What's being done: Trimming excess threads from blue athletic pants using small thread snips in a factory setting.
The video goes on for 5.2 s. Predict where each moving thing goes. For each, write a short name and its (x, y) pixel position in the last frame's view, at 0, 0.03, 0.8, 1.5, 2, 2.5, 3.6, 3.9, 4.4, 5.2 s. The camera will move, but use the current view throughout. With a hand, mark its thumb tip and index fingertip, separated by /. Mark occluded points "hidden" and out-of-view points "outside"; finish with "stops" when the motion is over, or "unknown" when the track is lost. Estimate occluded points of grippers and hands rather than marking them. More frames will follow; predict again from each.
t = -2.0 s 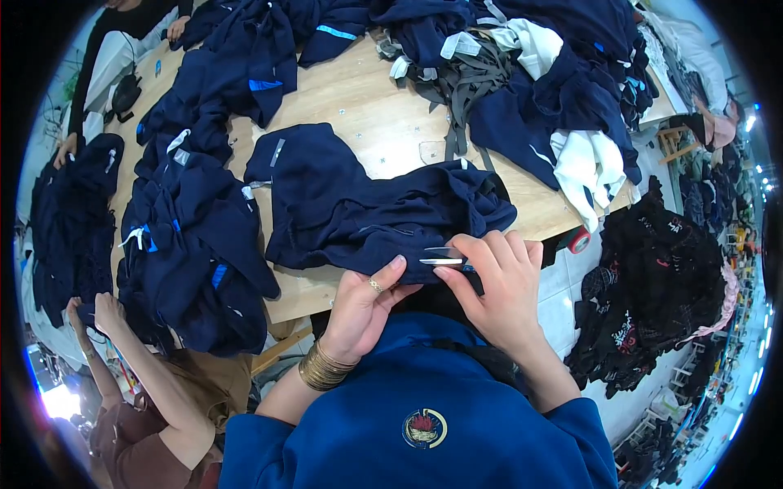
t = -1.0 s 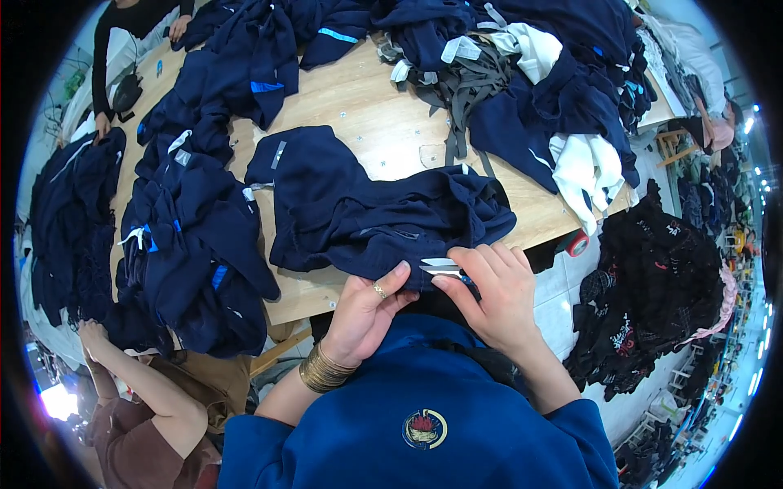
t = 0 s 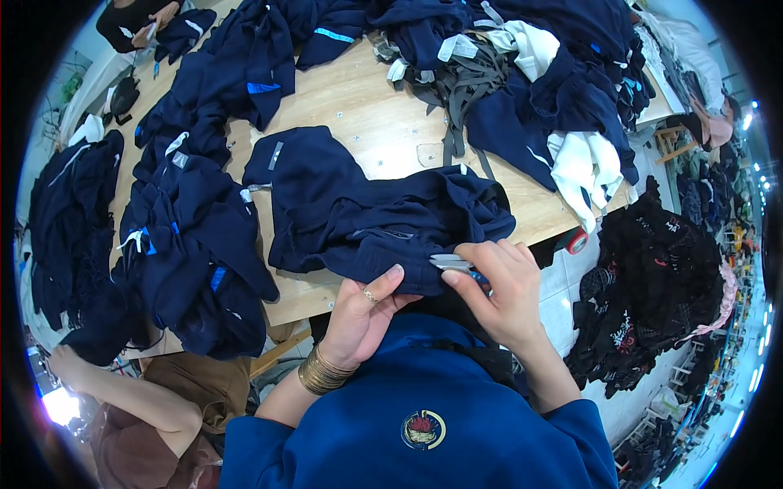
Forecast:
blue-handled thread snips: (460, 264) (458, 266) (456, 265) (461, 269) (472, 294) (487, 280) (450, 283) (454, 278) (452, 281) (450, 284)
left hand: (394, 267)/(404, 246) (395, 267)/(405, 246) (403, 269)/(403, 243) (392, 265)/(401, 247) (398, 271)/(403, 249) (409, 277)/(412, 252) (399, 277)/(401, 249) (401, 277)/(404, 251) (405, 281)/(403, 253) (404, 287)/(405, 256)
right hand: (450, 274)/(464, 257) (448, 275)/(463, 258) (446, 273)/(461, 260) (449, 276)/(464, 261) (449, 289)/(452, 261) (455, 287)/(455, 281) (441, 295)/(458, 275) (446, 288)/(463, 274) unknown

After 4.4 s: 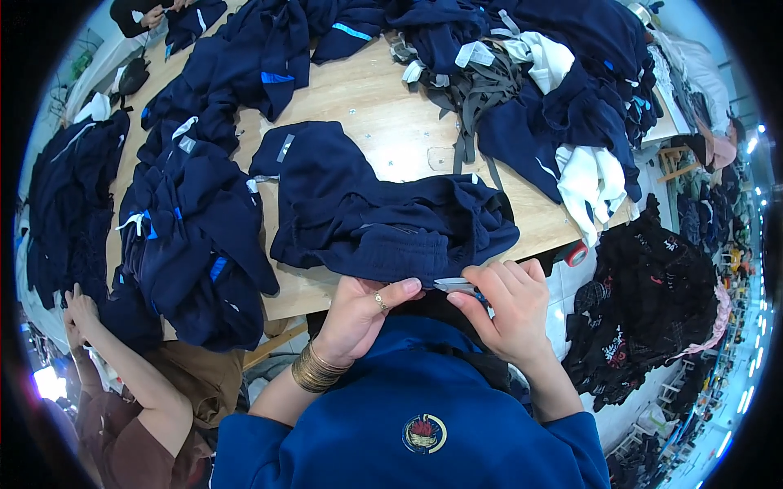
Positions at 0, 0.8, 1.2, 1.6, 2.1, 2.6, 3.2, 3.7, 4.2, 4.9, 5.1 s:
navy blue athletic pants: (376, 219) (372, 220) (372, 220) (374, 219) (372, 218) (377, 217) (379, 218) (377, 217) (381, 220) (384, 238) (382, 234)
blue-handled thread snips: (461, 285) (458, 288) (453, 289) (476, 276) (490, 318) (480, 328) (471, 283) (465, 289) (495, 277) (508, 255) (485, 249)
left hand: (413, 283)/(413, 255) (413, 289)/(414, 258) (417, 291)/(417, 262) (407, 290)/(414, 261) (404, 279)/(416, 260) (385, 265)/(409, 266) (374, 266)/(410, 259) (375, 267)/(410, 263) (385, 280)/(397, 269) (379, 254)/(396, 259) (393, 261)/(409, 263)

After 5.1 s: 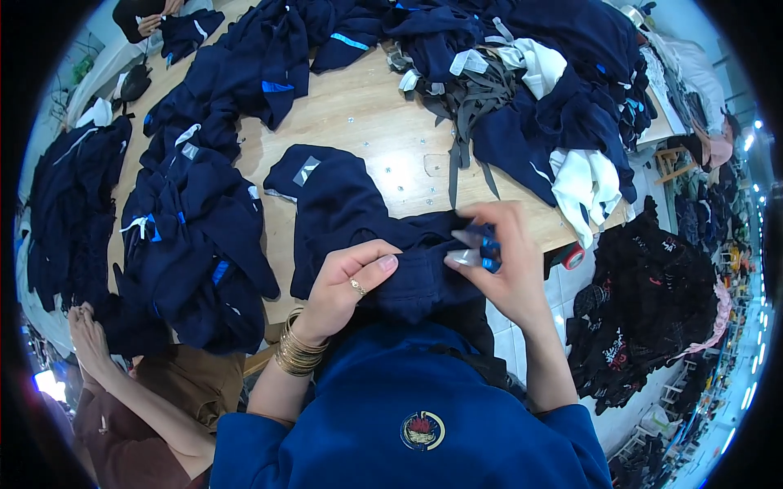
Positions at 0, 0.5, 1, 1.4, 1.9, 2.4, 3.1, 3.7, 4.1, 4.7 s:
navy blue athletic pants: (379, 237) (380, 238) (379, 237) (381, 233) (389, 236) (385, 230) (401, 233) (412, 243) (402, 243) (399, 245)
blue-handled thread snips: (478, 249) (445, 268) (457, 262) (464, 286) (453, 290) (462, 293) (447, 297) (459, 341) (470, 270) (480, 229)
left hand: (390, 262)/(405, 265) (400, 273)/(410, 273) (395, 266)/(405, 268) (411, 281)/(412, 269) (419, 289)/(415, 273) (421, 294)/(417, 264) (419, 292)/(408, 246) (408, 279)/(404, 242) (400, 264)/(401, 216) (398, 269)/(406, 243)
right hand: (453, 246)/(472, 220) (443, 279)/(445, 250) (452, 272)/(458, 249) (452, 299)/(465, 270) (445, 303)/(456, 276) (457, 302)/(469, 281) (452, 304)/(462, 287) (440, 317)/(437, 290) (442, 280)/(447, 264) (451, 232)/(455, 246)

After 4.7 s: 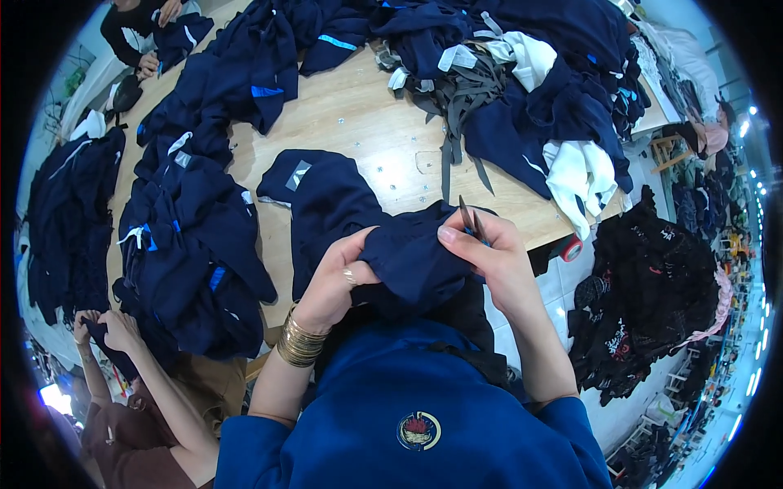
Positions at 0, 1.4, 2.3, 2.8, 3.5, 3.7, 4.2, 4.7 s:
navy blue athletic pants: (391, 244) (393, 238) (422, 246) (432, 252) (457, 245) (473, 239) (448, 257) (481, 248)
blue-handled thread snips: (472, 225) (449, 270) (598, 207) (594, 197) (691, 193) (700, 197) (653, 201) (694, 219)
left hand: (391, 268)/(398, 242) (401, 255)/(409, 247) (377, 277)/(371, 264) (341, 225)/(355, 226) (240, 183)/(237, 192) (223, 163)/(214, 179) (320, 178)/(304, 180) (272, 167)/(248, 178)
right hand: (443, 229)/(447, 243) (443, 281)/(459, 264) (557, 206)/(567, 203) (565, 193)/(572, 193) (664, 195)/(667, 194) (675, 198)/(677, 197) (618, 214)/(616, 185) (665, 225)/(666, 222)

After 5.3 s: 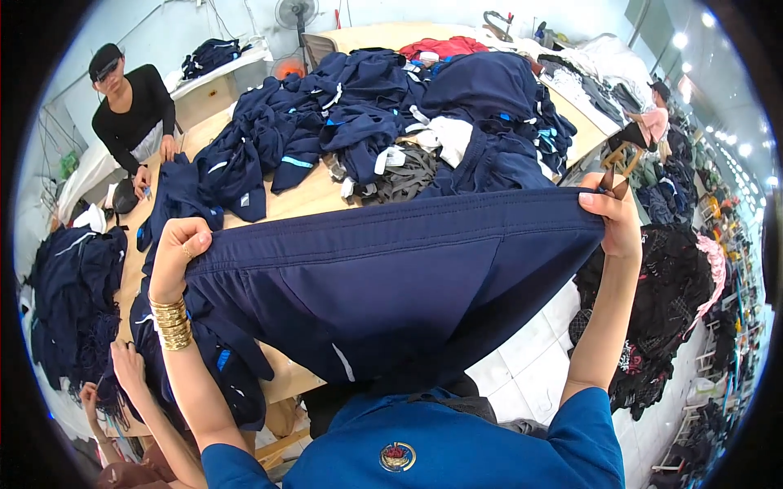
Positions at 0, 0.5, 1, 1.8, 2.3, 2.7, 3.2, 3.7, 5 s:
navy blue athletic pants: (398, 279) (365, 285) (413, 293) (394, 300) (395, 298) (393, 297) (379, 303) (390, 301) (360, 308)
blue-handled thread snips: (612, 187) (617, 157) (550, 229) (415, 338) (412, 334) (415, 326) (434, 263) (443, 256) (456, 301)
left hand: (210, 233)/(200, 250) (221, 225)/(209, 250) (362, 312)/(369, 300) (372, 338)/(374, 324) (379, 339)/(380, 325) (371, 333)/(374, 317) (341, 301)/(328, 282) (381, 312)/(378, 305) (306, 307)/(297, 289)
right hand: (582, 198)/(587, 199) (593, 166)/(595, 165) (483, 163)/(482, 153) (401, 355)/(410, 331) (405, 343)/(416, 326) (403, 339)/(416, 322) (405, 272)/(424, 278) (427, 262)/(437, 274) (441, 302)/(450, 295)

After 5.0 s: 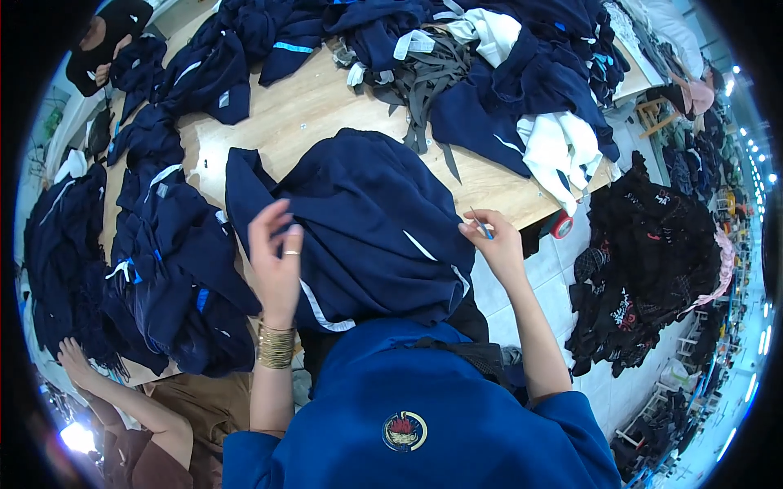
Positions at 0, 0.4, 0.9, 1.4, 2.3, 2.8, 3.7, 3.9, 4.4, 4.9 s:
navy blue athletic pants: (365, 230) (352, 229) (350, 221) (358, 218) (359, 223) (359, 223) (359, 223) (358, 232) (342, 243) (343, 242)
blue-handled thread snips: (482, 227) (451, 224) (454, 214) (441, 196) (465, 213) (415, 228) (507, 193) (479, 205) (429, 231) (426, 224)
left hand: (296, 229)/(283, 206) (410, 198)/(409, 187) (416, 180)/(408, 179) (419, 173)/(416, 176) (408, 230)/(405, 220) (388, 208)/(389, 213) (352, 134)/(342, 125) (337, 162)/(329, 157) (321, 216)/(312, 215) (388, 279)/(393, 228)
right hand: (464, 226)/(474, 217) (441, 224)/(446, 212) (442, 218)/(453, 208) (435, 200)/(450, 195) (460, 214)/(470, 211) (415, 235)/(426, 227) (491, 189)/(506, 183) (464, 202)/(476, 188) (400, 234)/(403, 215) (397, 235)/(408, 216)

